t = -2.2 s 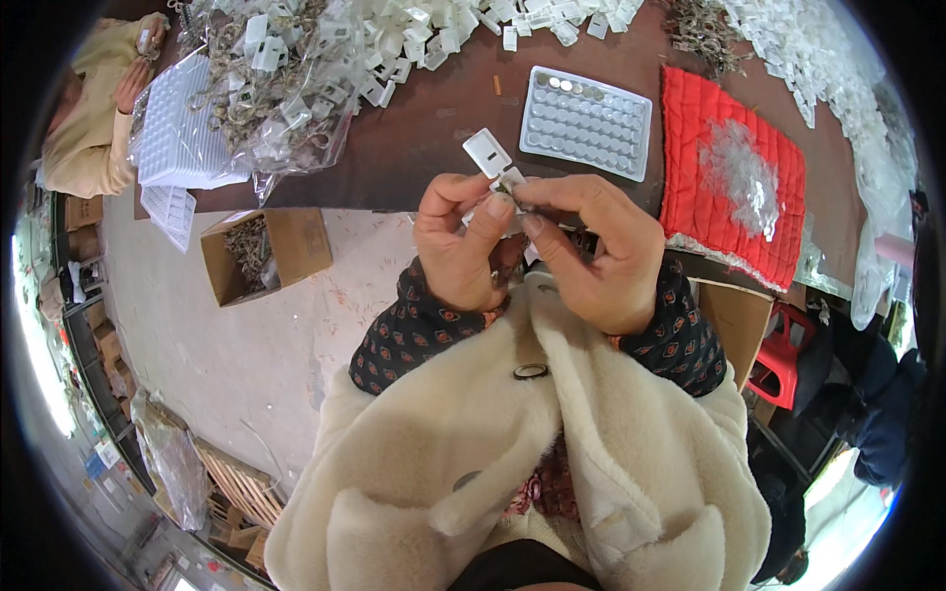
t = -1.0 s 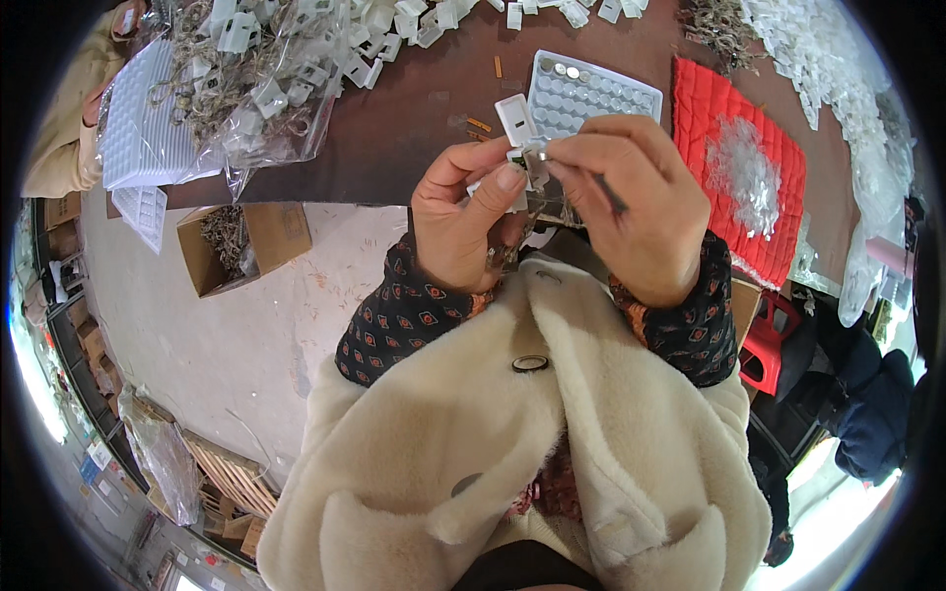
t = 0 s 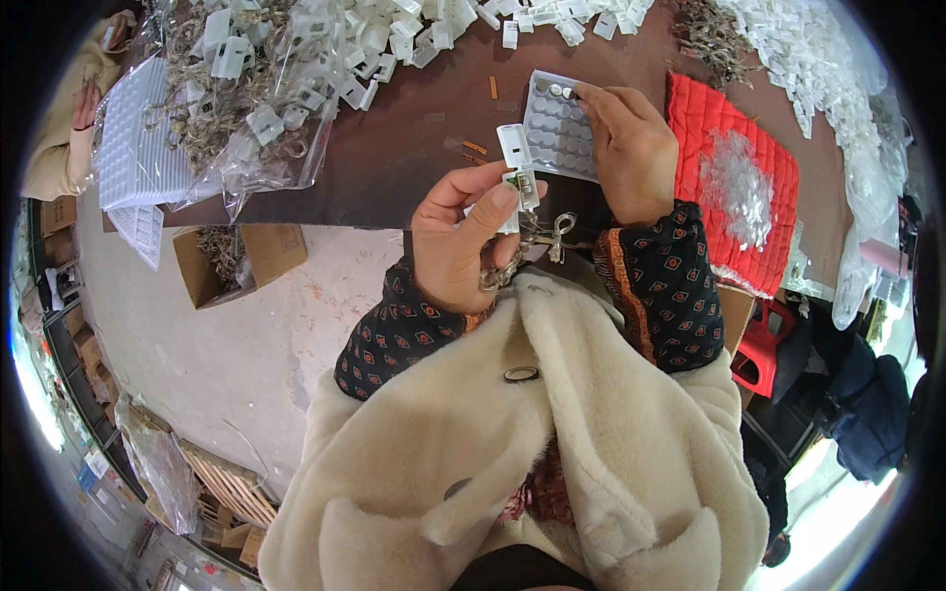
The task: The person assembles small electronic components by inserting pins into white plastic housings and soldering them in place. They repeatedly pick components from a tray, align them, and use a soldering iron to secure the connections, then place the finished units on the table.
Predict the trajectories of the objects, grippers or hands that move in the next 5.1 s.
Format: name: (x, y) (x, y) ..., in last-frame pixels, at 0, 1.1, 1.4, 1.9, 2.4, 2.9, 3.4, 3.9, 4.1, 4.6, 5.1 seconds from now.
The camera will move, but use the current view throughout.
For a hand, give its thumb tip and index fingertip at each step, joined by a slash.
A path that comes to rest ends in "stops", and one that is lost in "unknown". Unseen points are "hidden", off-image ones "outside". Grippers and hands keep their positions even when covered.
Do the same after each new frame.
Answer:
white plastic housings with metal key clasps: (519, 170) (528, 196) (537, 216) (526, 216) (548, 224) (567, 228) (579, 240) (573, 238) (577, 241) hidden hidden
left hand: (501, 191)/(503, 168) (498, 212)/(512, 186) (505, 220)/(524, 196) (491, 205)/(522, 176) (526, 216)/(543, 204) (544, 220)/(555, 202) (560, 238)/(562, 220) (557, 235)/(557, 217) (573, 235)/(568, 219) (208, 33)/outside (435, 227)/(447, 204)
right hand: (590, 109)/(584, 92) (576, 220)/(561, 162) (553, 207)/(553, 183) (544, 235)/(542, 227) (669, 226)/(675, 207) (677, 201)/(679, 191) (612, 233)/(607, 220) (601, 238)/(603, 226) (606, 236)/(602, 227) (708, 132)/(713, 111) (697, 53)/(687, 46)

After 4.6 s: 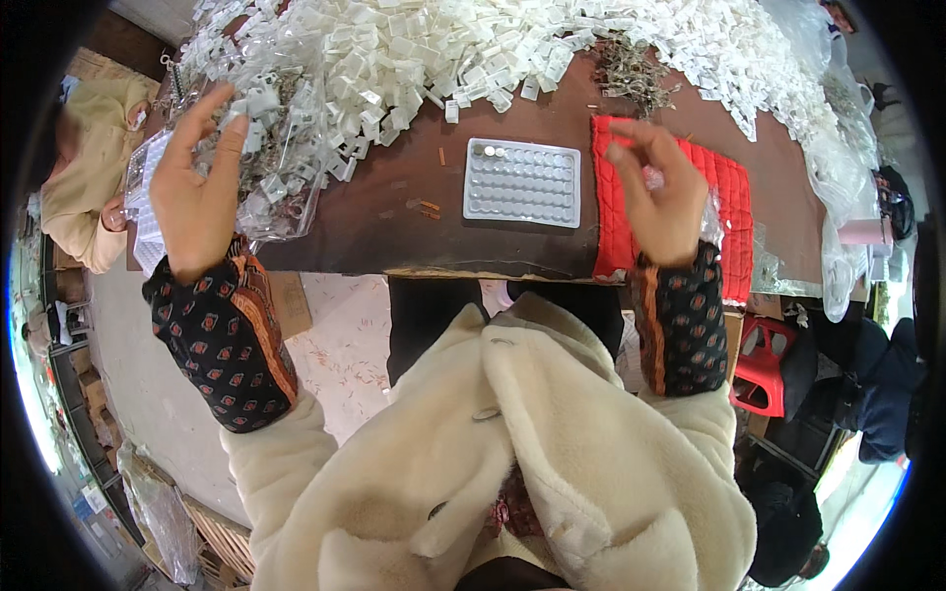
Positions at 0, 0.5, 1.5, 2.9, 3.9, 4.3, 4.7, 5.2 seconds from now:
white hinged plastic housing: hidden (359, 282) (503, 207) (453, 193) (455, 235) (452, 235) (450, 233) (449, 214)
small circuit board with metal key clasp: hidden hidden hidden (510, 220) (479, 252) (472, 251) (469, 248) (453, 228)
left hand: (236, 118)/(223, 84) (390, 257)/(394, 238) (486, 217)/(491, 203) (454, 221)/(445, 190) (465, 269)/(437, 254) (463, 264)/(432, 252) (454, 262)/(428, 247) (446, 241)/(433, 226)
right hand: (619, 155)/(619, 136) (623, 93)/(615, 88) (528, 235)/(508, 209) (526, 231)/(529, 214) (491, 274)/(484, 239) (486, 269)/(484, 229) (490, 258)/(492, 224) (485, 254)/(469, 229)

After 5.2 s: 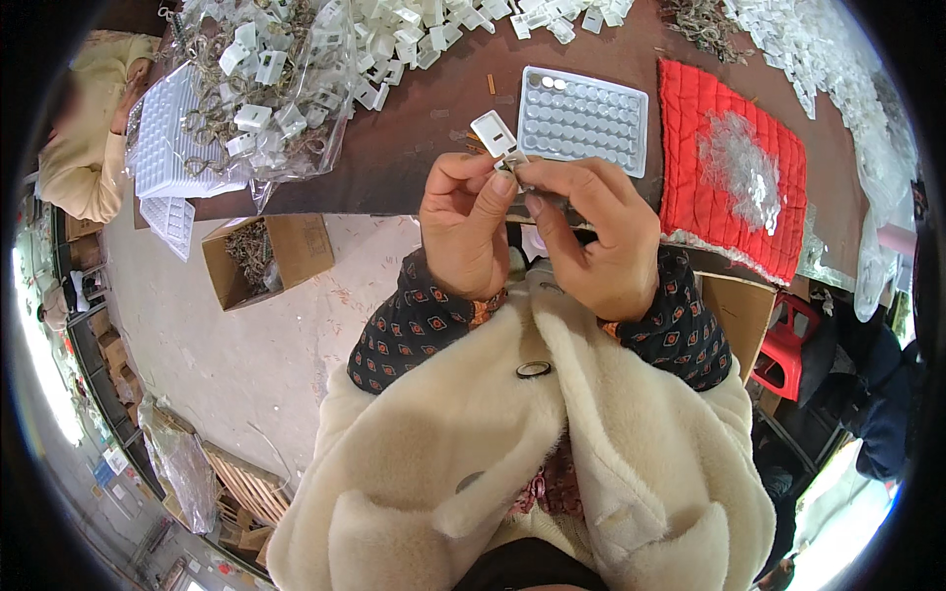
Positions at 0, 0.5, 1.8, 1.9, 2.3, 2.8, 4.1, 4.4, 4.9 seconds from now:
white hinged plastic housing: (504, 151) (492, 136) (495, 133) (490, 124) (487, 132) (480, 133) (484, 136) (500, 154) (516, 168)
small circuit board with metal key clasp: (508, 167) (502, 155) (499, 153) (496, 151) (493, 150) (487, 151) (493, 157) (505, 177) (517, 191)
left hand: (498, 182)/(483, 164) (480, 159)/(477, 145) (484, 160)/(481, 140) (480, 158)/(477, 139) (470, 153)/(471, 138) (460, 155)/(467, 138) (474, 165)/(476, 148) (478, 175)/(484, 160) (484, 181)/(494, 174)
right hand: (545, 200)/(531, 170) (562, 88)/(559, 77) (525, 141)/(508, 126) (524, 140)/(505, 126) (552, 96)/(537, 75) (540, 94)/(538, 79) (521, 140)/(501, 120) (534, 169)/(505, 149) (536, 179)/(514, 142)

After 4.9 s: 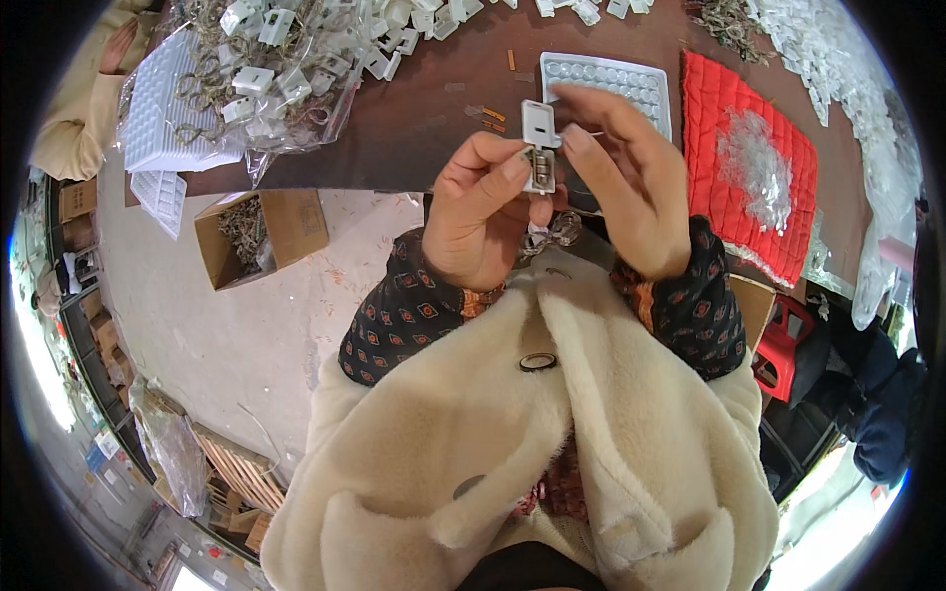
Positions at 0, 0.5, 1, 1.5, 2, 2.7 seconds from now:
white hinged plastic housing: (540, 148) (539, 168) (521, 165) (561, 192) (562, 192) (634, 230)
left hand: (505, 159)/(516, 153) (501, 157)/(536, 133) (521, 170)/(528, 168) (526, 184)/(551, 191) (535, 184)/(557, 182) (613, 221)/(613, 202)
right hand: (562, 160)/(540, 119) (562, 192)/(545, 169) (547, 204)/(538, 166) (696, 212)/(698, 198) (716, 175)/(721, 164) (670, 222)/(676, 218)

